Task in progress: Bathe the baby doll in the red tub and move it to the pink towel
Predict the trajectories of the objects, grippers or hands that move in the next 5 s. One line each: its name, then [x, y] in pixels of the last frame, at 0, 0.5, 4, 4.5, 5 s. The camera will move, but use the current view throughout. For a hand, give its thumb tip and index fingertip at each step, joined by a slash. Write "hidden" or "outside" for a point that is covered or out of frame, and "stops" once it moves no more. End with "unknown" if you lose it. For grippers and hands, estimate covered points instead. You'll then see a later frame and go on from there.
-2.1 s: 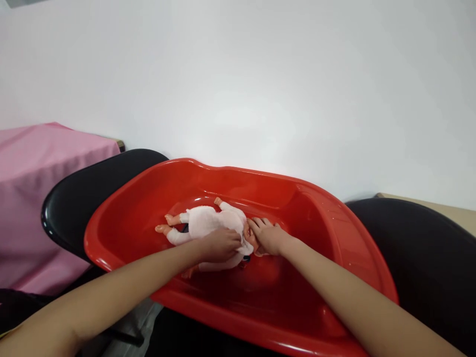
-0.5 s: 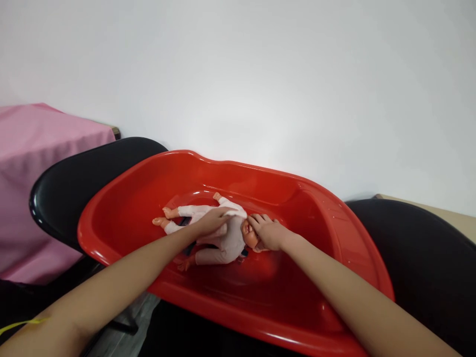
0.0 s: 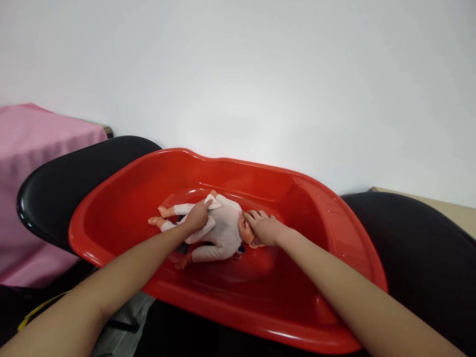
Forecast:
white patterned washcloth: hidden [237, 235] [225, 206] [244, 229] [251, 270]
right hand: [255, 247]/[242, 216] [256, 248]/[241, 215] [243, 196]/[252, 207] [223, 241]/[211, 239] [255, 276]/[248, 269]

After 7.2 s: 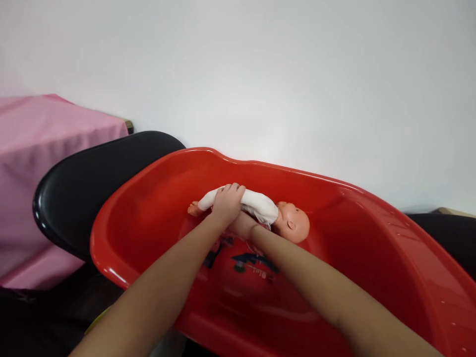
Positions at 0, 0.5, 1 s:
white patterned washcloth: hidden [258, 224] [246, 217]

